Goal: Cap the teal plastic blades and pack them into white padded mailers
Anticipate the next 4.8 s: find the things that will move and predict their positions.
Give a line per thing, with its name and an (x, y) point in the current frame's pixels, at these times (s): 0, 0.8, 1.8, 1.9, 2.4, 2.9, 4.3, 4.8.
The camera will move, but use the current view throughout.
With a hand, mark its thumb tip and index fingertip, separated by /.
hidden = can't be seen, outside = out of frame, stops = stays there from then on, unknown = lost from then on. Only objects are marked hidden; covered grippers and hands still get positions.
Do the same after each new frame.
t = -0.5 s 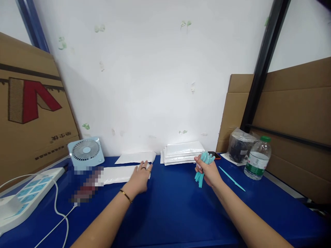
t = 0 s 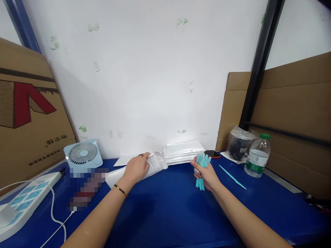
bundle of teal plastic blades: (202, 171) (211, 155) (173, 153) hidden hidden hidden hidden hidden
white padded mailer: (138, 170) (167, 175) (168, 174) (171, 172) (185, 155) (183, 218) (137, 157) (137, 156)
left hand: (146, 163)/(150, 157) (169, 181)/(172, 162) (175, 173)/(177, 156) (175, 172)/(179, 154) (175, 150)/(172, 136) outside (146, 154)/(144, 156) (179, 170)/(184, 168)
right hand: (192, 162)/(193, 161) (209, 142)/(208, 148) (186, 165)/(179, 157) (185, 157)/(180, 153) (186, 143)/(185, 142) outside (202, 144)/(204, 147) (192, 140)/(195, 139)

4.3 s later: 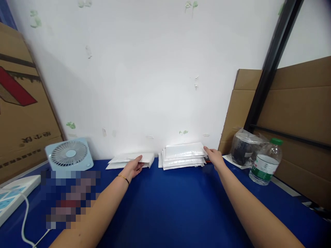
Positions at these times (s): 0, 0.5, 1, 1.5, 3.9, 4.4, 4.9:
white padded mailer: (185, 149) (182, 148) (172, 157) (174, 158) (144, 171) (146, 150) (131, 188)
left hand: (143, 156)/(141, 159) (183, 179)/(187, 176) (164, 144)/(161, 138) (177, 145)/(172, 139) (126, 156)/(133, 149) (147, 137)/(142, 129) (157, 197)/(156, 173)
right hand: (205, 146)/(207, 150) (197, 143)/(200, 143) (200, 165)/(193, 163) (192, 172)/(190, 174) (189, 178)/(187, 176) (192, 177)/(188, 177) (198, 193)/(205, 195)

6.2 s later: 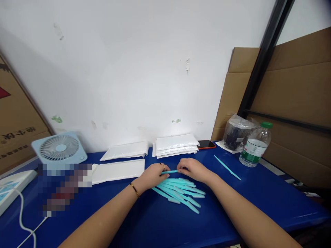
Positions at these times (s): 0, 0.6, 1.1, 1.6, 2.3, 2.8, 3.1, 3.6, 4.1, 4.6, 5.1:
teal plastic blade: (170, 172) (166, 163) (166, 163) (166, 163) hidden hidden hidden hidden hidden hidden hidden
teal plastic blade: hidden (173, 179) (167, 167) (167, 167) hidden hidden hidden hidden hidden hidden hidden
teal plastic blade: hidden hidden hidden hidden hidden hidden (181, 189) (173, 172) hidden hidden hidden
teal plastic blade: hidden hidden hidden hidden hidden hidden hidden hidden (176, 188) (166, 171) hidden
teal plastic blade: hidden hidden hidden hidden hidden hidden hidden hidden hidden (185, 196) (177, 187)
clear plastic blade cap: (180, 170) (182, 162) (182, 162) (182, 162) hidden hidden hidden hidden hidden hidden hidden
left hand: (170, 174)/(172, 172) (171, 178)/(168, 176) (165, 168)/(164, 168) (175, 183)/(171, 183) (172, 177)/(168, 174) (169, 172)/(167, 170) (176, 189)/(175, 187) (165, 172)/(164, 174) (174, 190)/(172, 188) (165, 173)/(164, 172) (173, 187)/(172, 187)
right hand: (180, 171)/(178, 172) (184, 180)/(185, 178) (187, 168)/(188, 167) (189, 182)/(187, 182) (186, 178)/(187, 175) (190, 171)/(191, 170) (199, 190)/(196, 189) (189, 173)/(191, 172) (188, 189)/(187, 187) (189, 172)/(191, 171) (190, 193)/(190, 187)

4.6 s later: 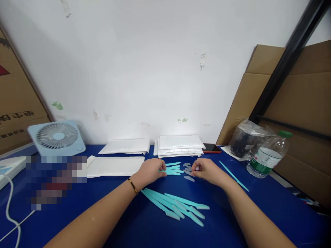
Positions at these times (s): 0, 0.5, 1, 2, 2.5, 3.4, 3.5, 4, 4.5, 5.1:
teal plastic blade: (187, 202) (179, 191) (173, 175) hidden hidden hidden hidden hidden hidden hidden
teal plastic blade: hidden hidden hidden (172, 200) (169, 177) hidden hidden hidden hidden hidden
teal plastic blade: hidden hidden hidden (184, 210) (184, 210) (177, 184) (175, 178) hidden hidden hidden
teal plastic blade: hidden hidden hidden hidden hidden (166, 205) (166, 205) (170, 199) (173, 180) hidden
teal plastic blade: hidden hidden hidden hidden hidden (161, 208) (161, 208) (161, 208) (161, 208) (175, 188)
left hand: (167, 175)/(166, 173) (174, 191)/(173, 191) (171, 182)/(169, 178) (172, 200)/(170, 195) (172, 175)/(168, 174) (172, 186)/(170, 186) (168, 180)/(167, 179) (170, 197)/(170, 196) (167, 183)/(167, 179) (172, 190)/(172, 193)
right hand: (193, 176)/(195, 175) (193, 200)/(193, 194) (193, 184)/(195, 180) (190, 175)/(192, 178) (186, 176)/(189, 177) (191, 190)/(193, 188) (191, 181)/(194, 181) (185, 184)/(187, 184) (188, 180)/(190, 180) (183, 190)/(184, 191)

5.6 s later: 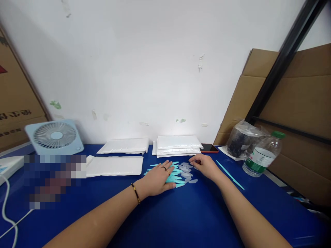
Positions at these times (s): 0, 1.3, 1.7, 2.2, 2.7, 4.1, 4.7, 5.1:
teal plastic blade: hidden (167, 174) (168, 170) (167, 164) hidden hidden hidden hidden
left hand: (177, 185)/(177, 169) (165, 175)/(164, 174) (162, 169)/(160, 170) (161, 163)/(162, 162) (164, 169)/(165, 165) (166, 173)/(163, 174) (168, 172)/(165, 173) (166, 172)/(164, 169)
right hand: (192, 163)/(189, 163) (181, 169)/(182, 168) (185, 170)/(183, 170) (184, 166)/(182, 165) (188, 173)/(189, 172) (186, 174)/(186, 173) (184, 173)/(183, 173) (184, 167)/(182, 168)

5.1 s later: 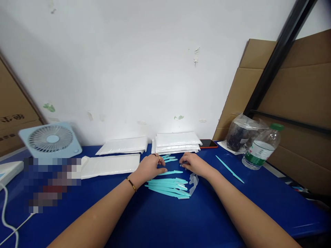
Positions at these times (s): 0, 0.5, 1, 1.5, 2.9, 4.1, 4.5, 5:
teal plastic blade: (169, 173) (171, 159) (170, 158) hidden hidden hidden hidden hidden
teal plastic blade: hidden hidden hidden hidden hidden (170, 184) (172, 169) (169, 158)
clear plastic blade cap: hidden hidden hidden hidden hidden (182, 165) (183, 163) (182, 152)
left hand: (166, 170)/(163, 167) (166, 163)/(164, 164) (167, 162)/(165, 163) (168, 176)/(167, 174) (167, 170)/(166, 169) (170, 183)/(168, 179) (171, 171)/(168, 172) (167, 160)/(167, 161)
right hand: (184, 164)/(181, 164) (185, 153)/(186, 153) (182, 153)/(183, 153) (189, 168)/(188, 168) (188, 170)/(186, 170) (185, 165)/(184, 164) (187, 163)/(185, 164) (185, 151)/(186, 149)

